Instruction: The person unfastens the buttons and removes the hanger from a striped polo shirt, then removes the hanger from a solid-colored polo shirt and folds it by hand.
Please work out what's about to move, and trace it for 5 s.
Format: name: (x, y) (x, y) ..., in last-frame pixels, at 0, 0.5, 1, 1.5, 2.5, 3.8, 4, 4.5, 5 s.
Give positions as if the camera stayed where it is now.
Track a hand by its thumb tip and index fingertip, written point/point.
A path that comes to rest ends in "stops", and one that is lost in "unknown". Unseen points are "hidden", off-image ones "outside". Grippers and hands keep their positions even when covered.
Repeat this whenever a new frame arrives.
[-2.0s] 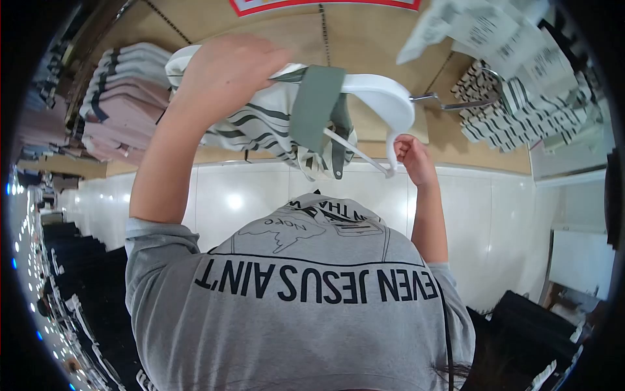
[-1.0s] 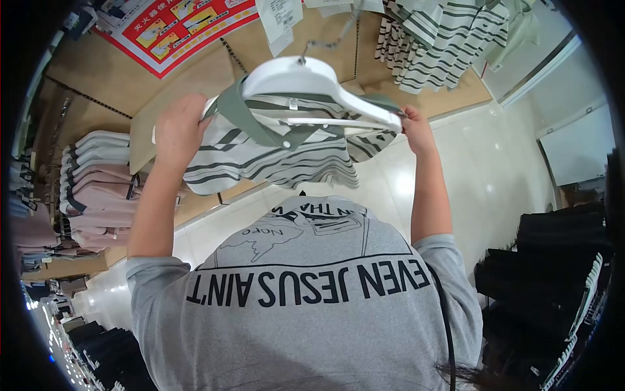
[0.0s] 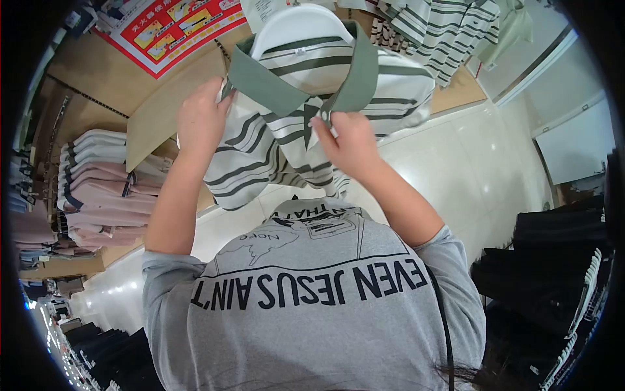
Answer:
green-and-white striped polo shirt on white hanger: (298, 132) (352, 125) (432, 116) (442, 87) (525, 126) (470, 45) (474, 46) (491, 58) (500, 66)
left hand: (230, 94)/(221, 89) (264, 62)/(255, 50) (387, 42)/(392, 32) (405, 40)/(408, 30) (512, 104)/(516, 104) (462, 40)/(468, 37) (464, 35)/(466, 33) (486, 49)/(489, 51) (495, 56)/(497, 52)
right hand: (315, 126)/(332, 131) (455, 132)/(457, 116) (487, 144)/(483, 125) (504, 124)/(505, 122) (548, 122)/(551, 118) (498, 44)/(501, 45) (499, 46)/(502, 46) (504, 58)/(506, 57) (508, 66)/(509, 65)

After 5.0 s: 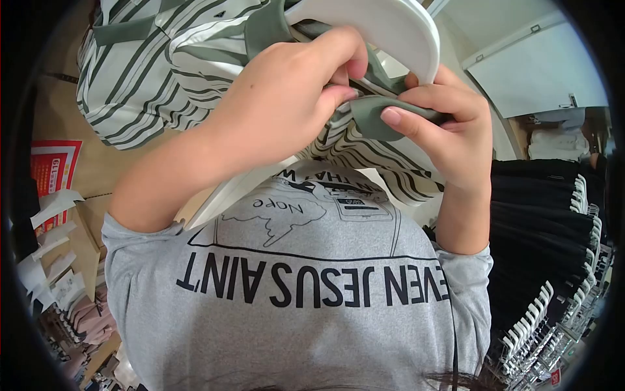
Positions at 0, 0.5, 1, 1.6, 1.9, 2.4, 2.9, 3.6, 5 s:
green-and-white striped polo shirt on white hanger: (352, 132) (354, 147) (348, 156) (346, 151) (354, 160) (366, 163) (382, 165) (379, 168) (370, 168)
left hand: (339, 89)/(346, 74) (339, 118)/(344, 113) (336, 128)/(347, 122) (306, 97)/(306, 91) (343, 127)/(343, 124) (366, 139)/(362, 124) (358, 145)/(362, 137) (357, 151)/(357, 152) (405, 129)/(413, 122)
right hand: (388, 120)/(396, 106) (373, 125)/(379, 110) (365, 121)/(370, 111) (416, 125)/(421, 114) (408, 133)/(410, 123) (402, 135)/(407, 124) (408, 157)/(414, 145) (400, 170)/(411, 154) (370, 159)/(375, 137)

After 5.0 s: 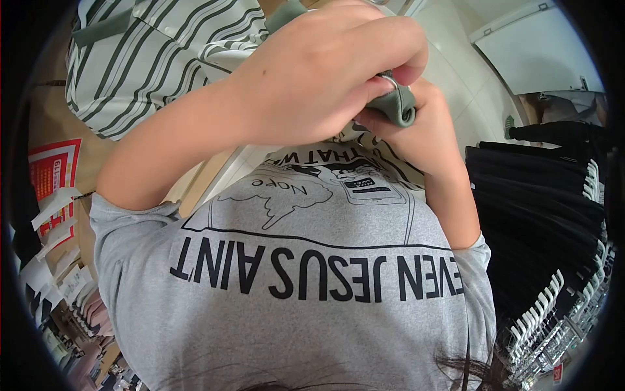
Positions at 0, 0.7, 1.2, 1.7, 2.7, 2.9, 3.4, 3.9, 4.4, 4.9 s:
green-and-white striped polo shirt on white hanger: (352, 132) (347, 108) (365, 109) (367, 107) (345, 88) (342, 89) (338, 72) (318, 46) (303, 41) (293, 37)
left hand: (390, 81)/(397, 70) (364, 97)/(363, 75) (372, 92)/(377, 86) (354, 91)/(367, 70) (342, 89)/(341, 78) (339, 91)/(342, 83) (332, 71)/(341, 72) (341, 62)/(340, 66) (327, 64)/(325, 61) (319, 52)/(314, 58)
right hand: (355, 123)/(359, 98) (365, 72)/(369, 63) (370, 79)/(375, 66) (362, 82)/(369, 67) (349, 65)/(348, 61) (344, 72)/(348, 69) (353, 65)/(355, 64) (342, 44)/(342, 42) (318, 38)/(321, 38) (310, 36)/(314, 35)

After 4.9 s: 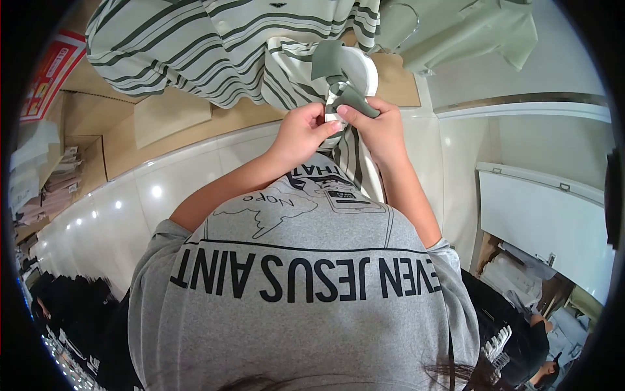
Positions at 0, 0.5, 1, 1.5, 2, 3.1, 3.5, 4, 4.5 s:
green-and-white striped polo shirt on white hanger: (327, 98) (330, 99) (332, 101) (330, 108) (348, 77) (256, 9) (249, 17) (233, 26) (238, 12)
left hand: (339, 125)/(332, 126) (337, 136)/(334, 130) (329, 138)/(327, 131) (317, 155)/(312, 147) (173, 125)/(173, 120) unknown
right hand: (341, 109)/(345, 107) (349, 95)/(351, 91) (355, 93)/(357, 88) (362, 126)/(378, 120) (431, 52)/(452, 28) unknown

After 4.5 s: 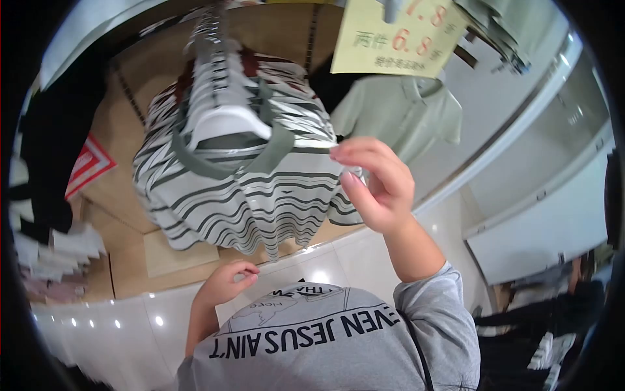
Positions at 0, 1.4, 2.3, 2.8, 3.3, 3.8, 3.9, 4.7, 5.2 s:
pale green polo shirt on white hanger: (395, 122) (434, 126) (460, 124) (457, 143) (456, 200) (425, 195) (412, 202) (392, 264) (372, 241)
left hand: (255, 280)/(256, 273) (411, 99)/(405, 79) (436, 113)/(434, 108) (448, 145)/(444, 140) (452, 262)/(444, 264) (437, 259)/(430, 261) (430, 267)/(422, 269) (400, 315)/(390, 315) (376, 278)/(366, 289)
right hand: (345, 175)/(342, 160) (495, 230)/(494, 229) (457, 163)/(457, 158) (453, 153)/(444, 152) (474, 181)/(460, 182) (430, 193)/(415, 192) (418, 200)/(404, 199) (385, 212)/(373, 236) (370, 206)/(347, 219)

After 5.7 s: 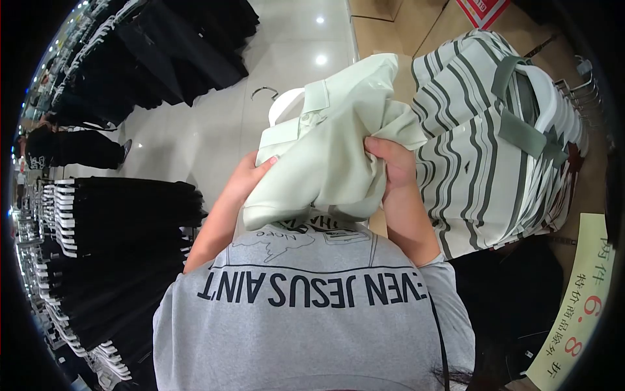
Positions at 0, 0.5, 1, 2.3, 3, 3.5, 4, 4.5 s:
pale green polo shirt on white hanger: (327, 156) (293, 84) (258, 61) outside outside outside outside outside
left hand: (278, 158)/(277, 156) (254, 112)/(259, 108) (241, 102)/(248, 102) (302, 29)/(308, 39) outside unknown
right hand: (369, 144)/(356, 117) (291, 61)/(295, 39) (217, 45)/(230, 20) outside outside outside outside outside

